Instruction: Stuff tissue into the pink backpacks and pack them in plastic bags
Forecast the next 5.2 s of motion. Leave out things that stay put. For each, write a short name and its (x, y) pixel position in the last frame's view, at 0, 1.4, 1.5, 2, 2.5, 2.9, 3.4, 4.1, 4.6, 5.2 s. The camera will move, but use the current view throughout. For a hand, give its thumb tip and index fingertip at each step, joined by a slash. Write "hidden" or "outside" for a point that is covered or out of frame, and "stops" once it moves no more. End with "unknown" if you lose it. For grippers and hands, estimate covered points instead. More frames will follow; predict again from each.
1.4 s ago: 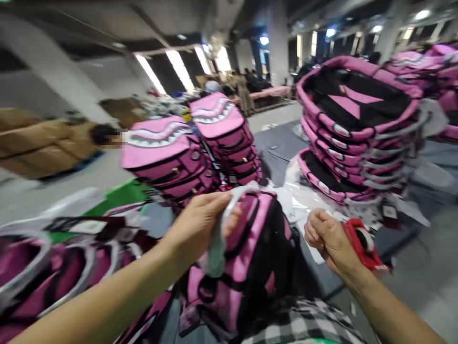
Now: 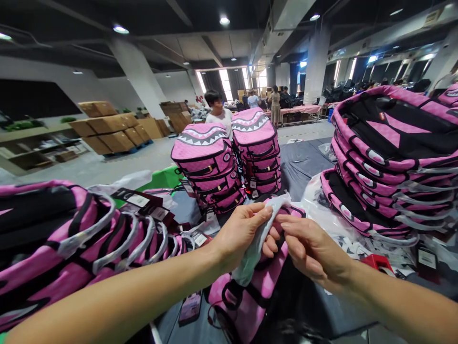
pink and black backpack: (259, 282) (245, 236) (243, 234) (236, 230) (227, 226) stops
translucent white tissue sheet: hidden (333, 260) (333, 260) (333, 260) (329, 257) (317, 260) (298, 251) (265, 267) (241, 234) (249, 233)
white handle wrapping: (259, 237) (229, 184) (224, 179) (216, 186) (204, 196) stops
left hand: (285, 206)/(279, 218) (235, 191)/(228, 195) (223, 183)/(220, 186) unknown
right hand: (279, 220)/(279, 235) (285, 295)/(286, 296) (279, 297)/(277, 298) (329, 271)/(332, 270) (324, 265)/(330, 271) (328, 262)/(321, 259) (298, 245)/(295, 251) (250, 251)/(266, 253) (234, 210)/(253, 213) (238, 208)/(247, 212)

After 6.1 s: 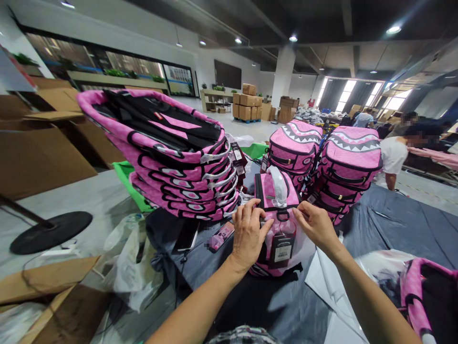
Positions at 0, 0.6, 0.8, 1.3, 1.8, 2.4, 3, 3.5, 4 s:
translucent white tissue sheet: (292, 241) (291, 240) (292, 238) (294, 238) (289, 238) (279, 243) (282, 240) (284, 240) (282, 235)
left hand: (267, 218)/(265, 217) (263, 207)/(268, 200) (267, 202)/(269, 199) (268, 206)/(268, 218) (274, 202)/(273, 215) (270, 216)/(268, 221) (267, 212)/(265, 220) (268, 212)/(275, 218) (265, 216)/(263, 210)
right hand: (293, 209)/(299, 220) (293, 209)/(300, 218) (292, 206)/(303, 217) (294, 206)/(305, 216) (280, 206)/(290, 215) (286, 218)/(269, 212) (289, 212)/(275, 212) (277, 208)/(266, 207) (285, 209)/(285, 217)

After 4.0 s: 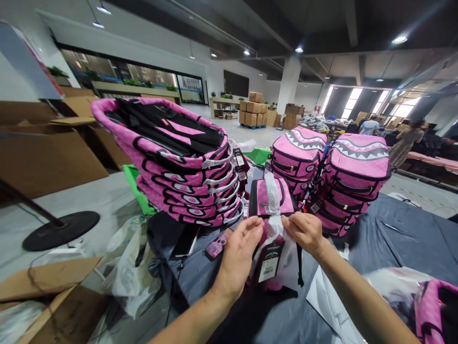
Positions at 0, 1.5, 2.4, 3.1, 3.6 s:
pink and black backpack: (273, 229) hidden (273, 227) (264, 215) (264, 215)
translucent white tissue sheet: (281, 247) hidden (266, 252) (263, 246) (266, 248)
right hand: (285, 218)/(284, 227) outside (313, 288)/(307, 307) (269, 224)/(273, 238) (271, 230)/(271, 235)

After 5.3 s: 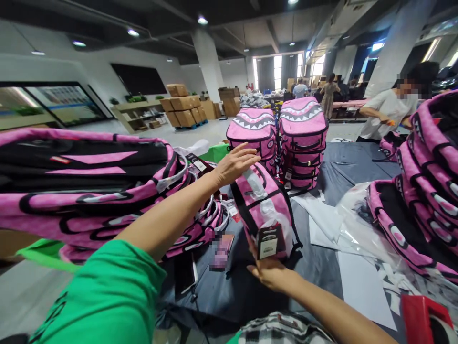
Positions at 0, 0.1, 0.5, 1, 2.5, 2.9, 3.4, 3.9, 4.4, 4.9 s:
pink and black backpack: (263, 212) (268, 217) (283, 231) (286, 240) (286, 240) (286, 240) (286, 240) (287, 238) (284, 239) (281, 240)
left hand: (254, 160)/(263, 159) (257, 165)/(267, 164) (305, 295)/(307, 295) (265, 224)/(263, 229) (267, 197)/(266, 194) (285, 198)/(287, 191) (290, 203)/(292, 191) (288, 199)/(294, 200) (282, 223)/(283, 231) (255, 189)/(253, 191)

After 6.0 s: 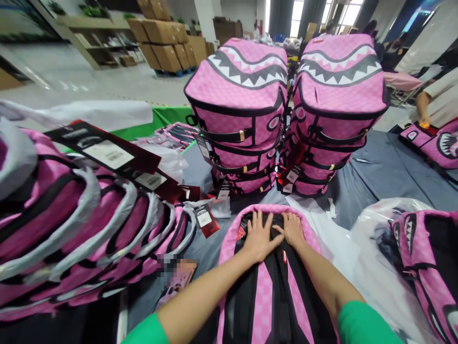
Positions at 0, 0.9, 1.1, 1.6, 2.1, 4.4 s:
pink and black backpack: (272, 277) (272, 280) (268, 276) (261, 264) (267, 267) (252, 328)
left hand: (278, 232)/(270, 215) (273, 233)/(276, 221) (275, 233)/(276, 221) outside (275, 313)/(273, 309) outside
right hand: (274, 221)/(281, 213) (290, 218)/(288, 208) (279, 329)/(269, 307) (266, 295)/(258, 281) outside unknown

